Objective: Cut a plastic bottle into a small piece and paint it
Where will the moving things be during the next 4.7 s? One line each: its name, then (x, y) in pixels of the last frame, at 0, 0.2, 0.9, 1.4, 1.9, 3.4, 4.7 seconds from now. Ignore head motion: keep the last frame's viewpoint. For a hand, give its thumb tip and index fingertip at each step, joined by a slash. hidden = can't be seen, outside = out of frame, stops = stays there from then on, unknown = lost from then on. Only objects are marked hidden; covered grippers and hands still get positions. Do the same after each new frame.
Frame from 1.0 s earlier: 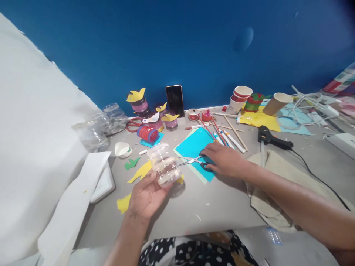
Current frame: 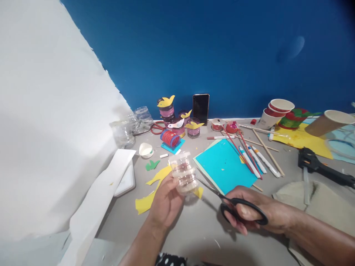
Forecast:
clear plastic bottle piece: (184, 174) (184, 174) (184, 174) (188, 177) (189, 181) (209, 200) (191, 191)
black-handled scissors: (226, 201) (227, 204) (225, 210) (224, 213) (223, 212) (227, 210) (226, 165)
left hand: (180, 177)/(184, 164) (183, 181)/(187, 164) (196, 187)/(192, 167) (204, 191)/(199, 171) (200, 198)/(196, 175) (219, 220)/(216, 194) (197, 208)/(192, 183)
right hand: (238, 209)/(234, 229) (237, 212)/(234, 231) (236, 217)/(239, 247) (226, 224)/(237, 253) (214, 236)/(236, 238) (235, 232)/(250, 241) (231, 173)/(233, 163)

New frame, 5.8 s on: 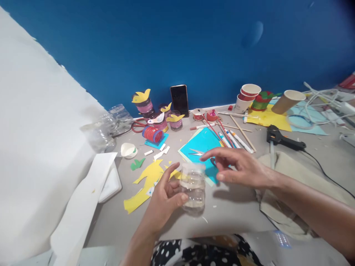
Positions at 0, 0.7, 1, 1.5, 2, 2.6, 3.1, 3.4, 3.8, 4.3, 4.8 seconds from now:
clear plastic bottle piece: (193, 188) (207, 172) (210, 165) (215, 161) (217, 159) (219, 160) (215, 167) (205, 165) (209, 164) (213, 171) (218, 201)
white tape backing strip: hidden hidden hidden hidden hidden hidden (196, 154) (186, 146) (185, 158) (209, 180) (167, 171)
left hand: (189, 194)/(179, 164) (180, 175)/(182, 171) (200, 177)/(204, 176) (202, 170)/(205, 176) (197, 159)/(201, 162) (198, 167)/(205, 162) (192, 150)/(196, 154) (179, 140)/(181, 146) (177, 156)/(178, 161) (204, 181)/(208, 183) (151, 167)/(149, 167)
right hand: (213, 175)/(204, 162) (207, 172)/(223, 182) (206, 173)/(221, 183) (211, 165)/(214, 180) (212, 162)/(211, 175) (212, 163)/(210, 177) (212, 171)/(226, 183) (213, 177)/(207, 180) (217, 164)/(208, 156) (214, 181)/(215, 182) (227, 200)/(224, 199)

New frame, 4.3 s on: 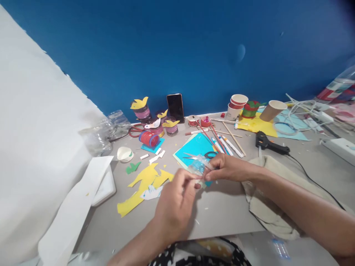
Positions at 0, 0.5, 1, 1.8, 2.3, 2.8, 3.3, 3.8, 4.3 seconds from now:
clear plastic bottle piece: (200, 169) (200, 192) (181, 178) (168, 160) (198, 162) (200, 185) (200, 185) (203, 182) (195, 171)
white tape backing strip: (198, 180) (161, 173) (125, 175) (171, 164) (178, 151) (188, 155) (188, 154) (188, 154) (174, 157)
left hand: (194, 180)/(198, 182) (146, 168)/(143, 168) (115, 174)/(117, 174) (157, 170)/(161, 170) (169, 159)/(173, 159) (179, 161)/(182, 162) (178, 155)/(181, 157) (178, 147)/(180, 150) (166, 153)/(170, 154)
right hand: (204, 181)/(206, 183) (213, 196)/(212, 198) (216, 183)/(198, 167) (204, 160)/(205, 158) (195, 179)/(196, 147) (204, 156)/(208, 165) (199, 173)/(194, 160) (201, 186)/(193, 161) (199, 186)/(193, 183)

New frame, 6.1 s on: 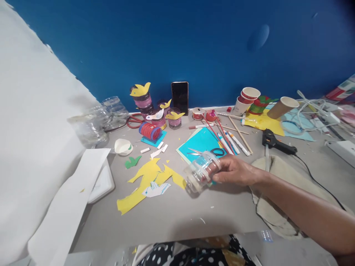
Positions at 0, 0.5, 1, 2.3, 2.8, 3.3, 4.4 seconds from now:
clear plastic bottle piece: (201, 173) (206, 150) (222, 161) (213, 147) (225, 148) (235, 151) (234, 142)
right hand: (213, 180)/(206, 180) (212, 154)/(205, 158) (217, 152)/(209, 164) (214, 161)/(204, 166) (214, 167)/(215, 163) (217, 170)/(216, 164) (218, 151)/(204, 160)

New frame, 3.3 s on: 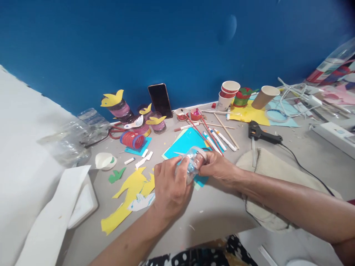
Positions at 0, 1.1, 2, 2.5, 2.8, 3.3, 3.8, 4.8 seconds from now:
clear plastic bottle piece: (194, 163) (187, 157) (188, 155) (189, 156) (189, 156) (190, 155) (190, 156) (188, 158)
left hand: (188, 169)/(188, 159) (185, 165)/(187, 167) (184, 165)/(188, 163) (185, 164)/(188, 167) (185, 165)/(188, 169) (185, 164)/(189, 168) (185, 166)/(189, 169) (184, 172)/(190, 174)
right hand: (198, 175)/(197, 169) (193, 157)/(185, 166) (197, 156)/(186, 165) (195, 157)/(187, 164) (195, 158)/(187, 165) (195, 157)/(188, 163) (195, 158)/(187, 164) (196, 151)/(190, 159)

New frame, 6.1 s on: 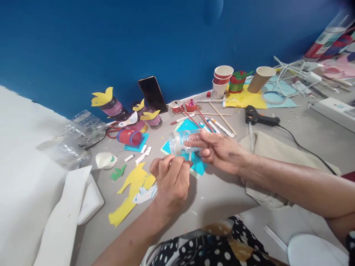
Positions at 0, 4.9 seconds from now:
clear plastic bottle piece: (186, 143) (189, 133)
right hand: (197, 129)/(195, 138) (202, 123)/(202, 132)

